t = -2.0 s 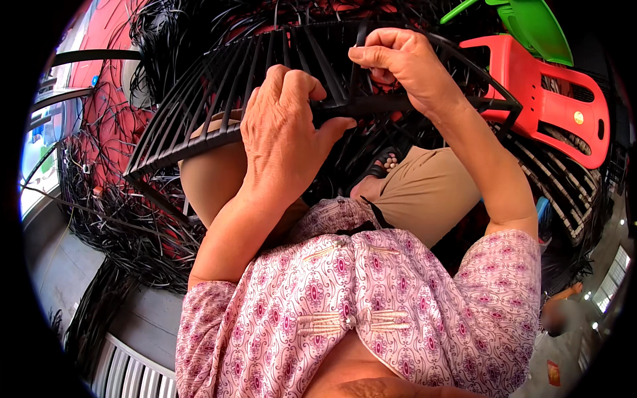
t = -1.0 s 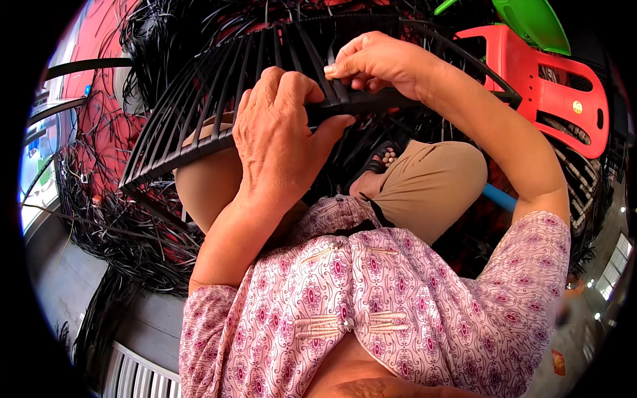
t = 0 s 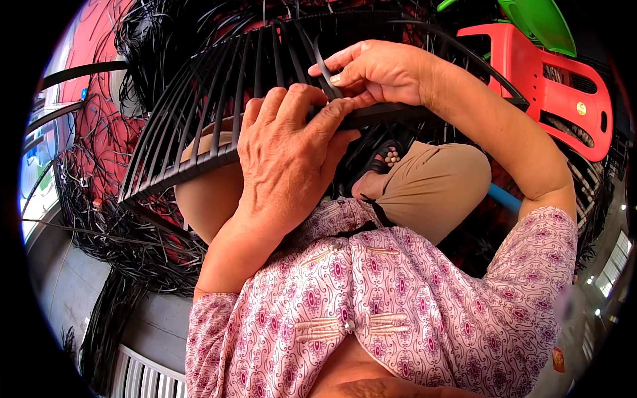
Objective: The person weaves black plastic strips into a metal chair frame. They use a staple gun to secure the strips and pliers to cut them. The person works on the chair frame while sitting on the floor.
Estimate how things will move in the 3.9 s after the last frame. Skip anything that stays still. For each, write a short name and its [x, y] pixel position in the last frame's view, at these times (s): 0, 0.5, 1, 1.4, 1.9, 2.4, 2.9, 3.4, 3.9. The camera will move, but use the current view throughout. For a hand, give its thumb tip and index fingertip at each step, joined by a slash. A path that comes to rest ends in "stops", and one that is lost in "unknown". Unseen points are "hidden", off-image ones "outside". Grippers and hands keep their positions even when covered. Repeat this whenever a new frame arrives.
black metal chair frame, partly woven: [297, 70] [300, 68] [304, 70] [329, 71] [335, 63] [333, 66] [331, 68] [321, 59] [311, 62]
black plastic weaving strip: [322, 68] [325, 84] [322, 70] [335, 79] [316, 72] [312, 73] [311, 66] [307, 65] [310, 61]
left hand: [346, 134]/[345, 102] [347, 135]/[345, 108] [351, 127]/[345, 104] [341, 122]/[339, 101] [347, 124]/[339, 102] [343, 121]/[338, 99] [343, 120]/[338, 98] [343, 124]/[339, 101] [349, 123]/[342, 101]
right hand: [329, 81]/[311, 75] [325, 92]/[319, 72] [323, 77]/[324, 61] [358, 119]/[342, 119] [326, 66]/[311, 65] [326, 65]/[313, 72] [325, 56]/[309, 66] [306, 58]/[303, 60] [310, 59]/[304, 58]

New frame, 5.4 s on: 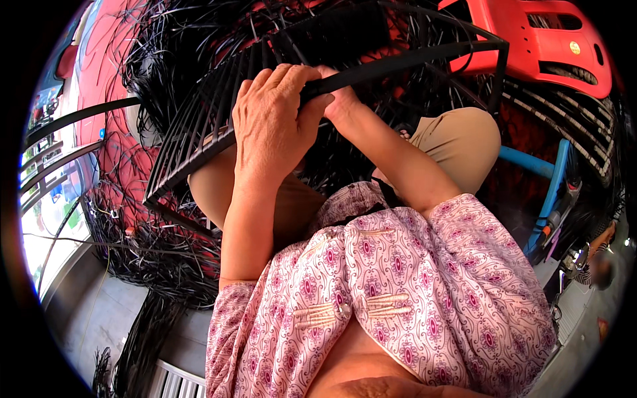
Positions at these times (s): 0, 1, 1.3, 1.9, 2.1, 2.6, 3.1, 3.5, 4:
black metal chair frame, partly woven: [287, 60] [285, 53] [287, 47] [278, 62] [275, 66] [282, 73] [288, 82] [305, 83] [307, 74]
black plastic weaving strip: hidden [440, 76] [477, 128] [287, 20] [284, 27] [288, 38] [304, 52] [352, 52] [312, 37]
left hand: [325, 96]/[313, 79] outside outside [277, 0]/outside [273, 1]/[270, 1] [288, 7]/[274, 9] [290, 23]/[282, 15] [315, 62]/[292, 40] [324, 77]/[297, 63]
right hand: [312, 67]/[318, 75] [468, 110]/[475, 93] [510, 169]/[513, 160] [296, 19]/[297, 26] [280, 21]/[270, 36] [293, 42]/[287, 48] [307, 64]/[310, 61] [371, 60]/[363, 39] [327, 25]/[324, 15]

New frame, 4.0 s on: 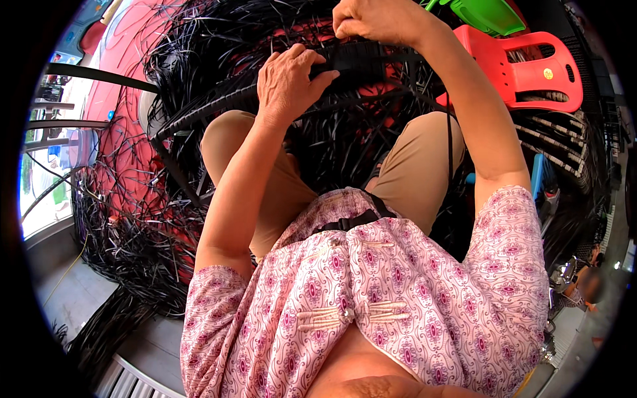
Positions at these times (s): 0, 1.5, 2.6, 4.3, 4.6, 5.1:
black metal chair frame, partly woven: [323, 72] [311, 58] [305, 63] [334, 77] [352, 77] [347, 96]
black plastic weaving strip: [333, 42] [344, 63] [331, 85] [429, 123] [478, 192] [390, 172]
left hand: [335, 74]/[317, 63] [339, 87]/[336, 74] [332, 88]/[328, 72] [340, 83]/[326, 70] [336, 84]/[330, 70] [308, 69]/[297, 69]
right hand: [346, 34]/[344, 29] outside [339, 80]/[331, 83] [464, 191]/[465, 188] [533, 288]/[534, 276] [543, 255]/[539, 249]

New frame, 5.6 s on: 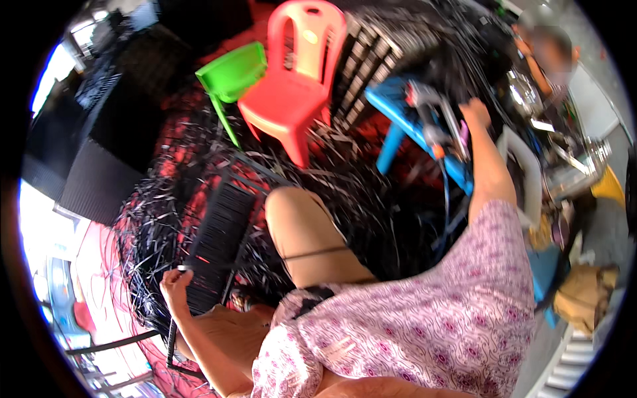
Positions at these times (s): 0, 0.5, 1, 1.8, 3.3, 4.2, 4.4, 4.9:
black metal chair frame, partly woven: [214, 254] [214, 247] [210, 245] [190, 269] [189, 267] [194, 262] [193, 260] [186, 265]
black plastic weaving strip: [299, 256] [274, 260] [268, 257] [249, 262] [252, 262] [261, 264] [261, 264] [255, 266]
black plastic weaving strip: hidden [473, 103] [478, 45] hidden [207, 248] [276, 240] [274, 229] [243, 203]
left hand: [189, 275]/[185, 276] [192, 276]/[186, 275] [197, 273]/[189, 270] [203, 272]/[195, 268] [201, 274]/[194, 270] stops
right hand: [461, 106]/[470, 105] [466, 111]/[472, 113] [483, 47]/[482, 50] unknown

